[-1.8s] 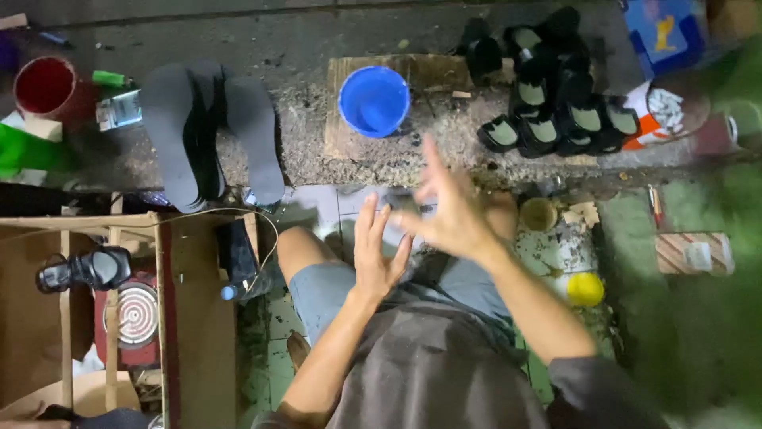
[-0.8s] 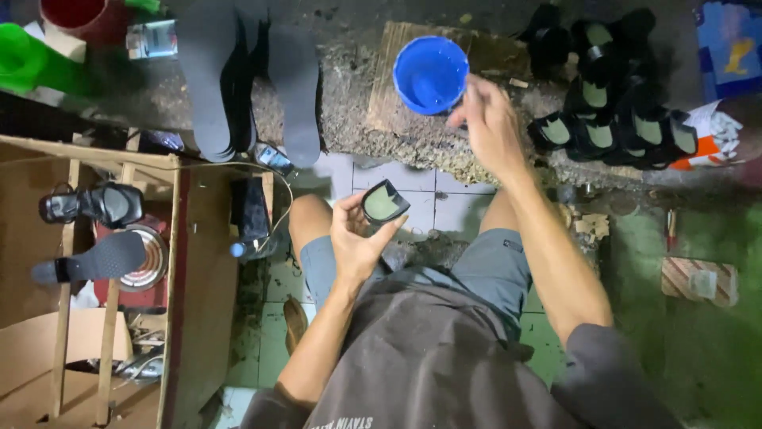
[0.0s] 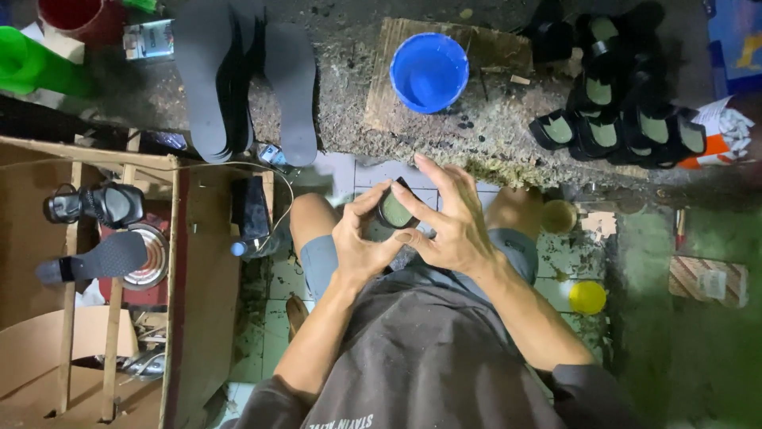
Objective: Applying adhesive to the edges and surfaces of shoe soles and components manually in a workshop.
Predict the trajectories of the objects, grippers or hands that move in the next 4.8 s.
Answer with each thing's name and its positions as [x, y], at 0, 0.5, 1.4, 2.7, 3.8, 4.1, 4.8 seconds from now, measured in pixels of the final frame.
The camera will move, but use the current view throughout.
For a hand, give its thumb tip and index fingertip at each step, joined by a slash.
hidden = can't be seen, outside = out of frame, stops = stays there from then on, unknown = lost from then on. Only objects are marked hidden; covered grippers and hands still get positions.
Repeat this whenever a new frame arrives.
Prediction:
black block heel with green inset: [398, 207] [404, 215] [394, 204] [464, 217] [515, 235] [485, 213] [441, 198]
dark grey shoe sole: [290, 91] [290, 91] [290, 91] [290, 91] [452, 239] [457, 253] [464, 228]
left hand: [417, 234]/[378, 194] [405, 243]/[398, 195] [370, 193]/[401, 202] [308, 174]/[299, 128] [434, 203]/[435, 193] [431, 185]/[438, 184] [451, 216]/[440, 173]
right hand: [394, 240]/[393, 187] [409, 269]/[383, 212] [475, 253]/[424, 215] [459, 240]/[501, 165] [534, 261]/[544, 188] [485, 232]/[525, 188] [442, 219]/[486, 195]

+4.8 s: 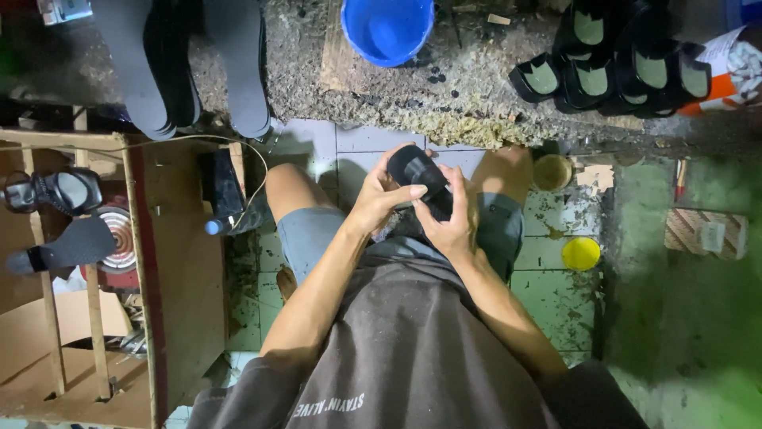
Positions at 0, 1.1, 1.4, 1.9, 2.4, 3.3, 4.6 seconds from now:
black block heel with green inset: [413, 170] [417, 178] [414, 180] [410, 180] [384, 159] [375, 157] [385, 172]
dark grey shoe sole: [438, 203] [434, 208] [431, 210] [428, 211] [408, 207] [400, 205] [404, 212]
left hand: [424, 190]/[412, 142] [418, 185]/[413, 163] [427, 191]/[418, 174] [424, 188]/[415, 179] [395, 167]/[388, 158] [390, 170]/[382, 157] [405, 185]/[391, 173]
right hand: [416, 193]/[460, 165] [412, 195]/[457, 166] [416, 195]/[453, 169] [416, 196]/[447, 171] [422, 211]/[448, 167] [402, 219]/[453, 166] [390, 192]/[427, 162]

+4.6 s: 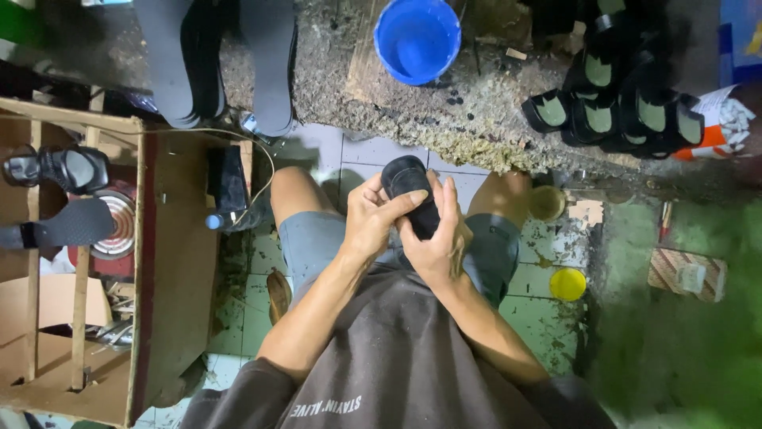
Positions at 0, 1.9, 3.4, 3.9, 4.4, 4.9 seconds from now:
black block heel with green inset: [547, 111] [547, 111] [370, 213] [360, 180] [373, 188] [382, 193]
left hand: [422, 194]/[410, 182] [415, 237]/[417, 236] [380, 232]/[362, 200] [380, 202]/[333, 174] [391, 217]/[350, 175] [381, 221]/[368, 172]
right hand: [408, 199]/[449, 174] outside [421, 59]/[442, 27] [446, 142]/[395, 170] [363, 223]/[368, 157] [383, 249]/[356, 188]

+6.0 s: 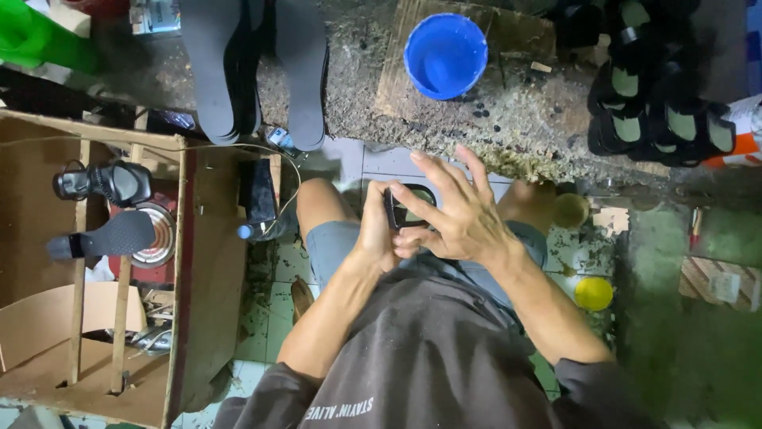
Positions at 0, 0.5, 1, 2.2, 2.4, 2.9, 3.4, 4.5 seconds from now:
black block heel with green inset: [407, 206] [411, 210] [397, 197] [494, 198] [488, 202] [454, 196] [454, 195] [442, 188]
dark grey shoe sole: [302, 72] [302, 72] [302, 72] [466, 237] [471, 232] [481, 223] [478, 220] [471, 226]
left hand: [393, 178]/[416, 210] [390, 179]/[417, 211] [377, 178]/[401, 193] [418, 189]/[425, 183] [433, 187]/[442, 185] [459, 212]/[447, 178] [457, 205]/[450, 182] [453, 193]/[446, 186]
right hand: [403, 242]/[389, 187] [436, 241]/[412, 185] [411, 270]/[420, 209] [509, 224]/[525, 164] [478, 223]/[542, 185] [459, 210]/[494, 187] [457, 210]/[489, 185] [451, 220]/[490, 179]

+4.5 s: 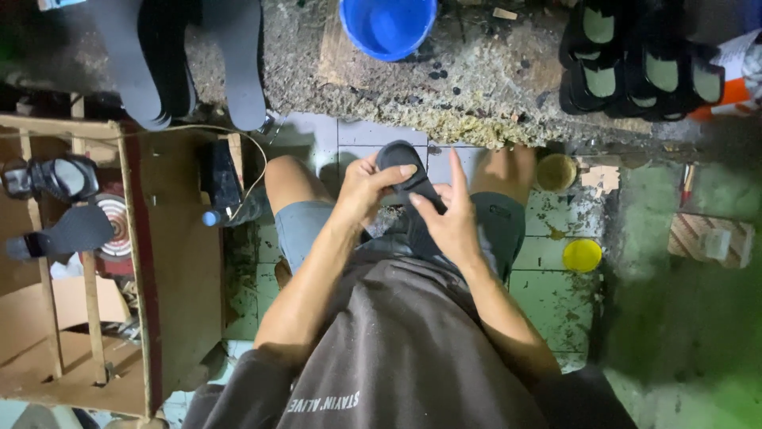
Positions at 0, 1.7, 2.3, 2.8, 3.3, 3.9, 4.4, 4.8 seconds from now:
black block heel with green inset: [400, 163] [360, 160] hidden hidden hidden hidden hidden hidden
black block heel with green inset: [660, 73] [660, 73] [660, 73] [660, 73] [660, 73] [662, 79] [658, 72] [366, 198]
dark grey shoe sole: [424, 207] [378, 229] hidden hidden hidden hidden hidden hidden
left hand: [412, 169]/[406, 161] [368, 215]/[363, 166] unknown
right hand: [412, 198]/[452, 151] [391, 199]/[423, 146] [370, 221]/[382, 178] [399, 209]/[411, 172] [547, 114]/[632, 69] [626, 101]/outside [619, 84]/[720, 4] [384, 161]/[397, 87]

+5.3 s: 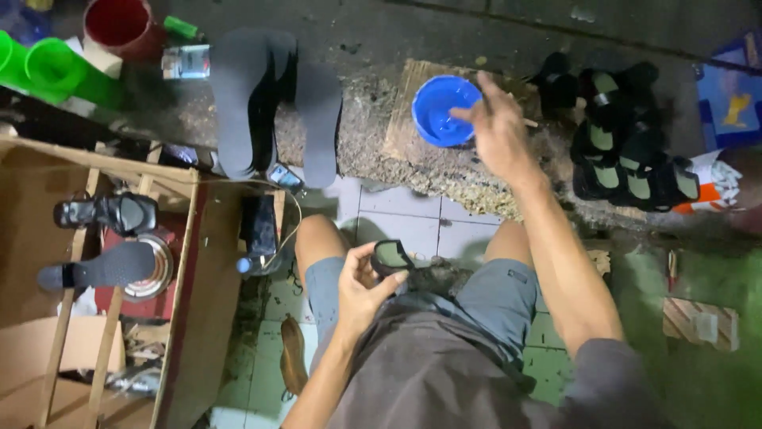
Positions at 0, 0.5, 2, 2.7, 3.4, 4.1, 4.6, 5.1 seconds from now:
black block heel with green inset: [391, 256] [405, 230] [418, 241] [416, 239] [472, 238] [501, 231] [455, 230] [455, 233]
dark grey shoe sole: [319, 122] [319, 122] [319, 122] [319, 122] [319, 122] [453, 261] [478, 262] [474, 260]
left hand: [405, 274]/[379, 244] [425, 246]/[387, 223] [404, 264]/[417, 231] [400, 216]/[422, 238] [335, 192]/[329, 148] [415, 215]/[417, 211] [455, 243]/[446, 210] [459, 244]/[452, 217]
right hand: [462, 108]/[472, 78] [431, 247]/[408, 214] [497, 296]/[426, 276] [419, 285]/[405, 232] [461, 263]/[503, 189] [515, 251]/[530, 198] [458, 251]/[507, 230] [459, 242]/[494, 224]

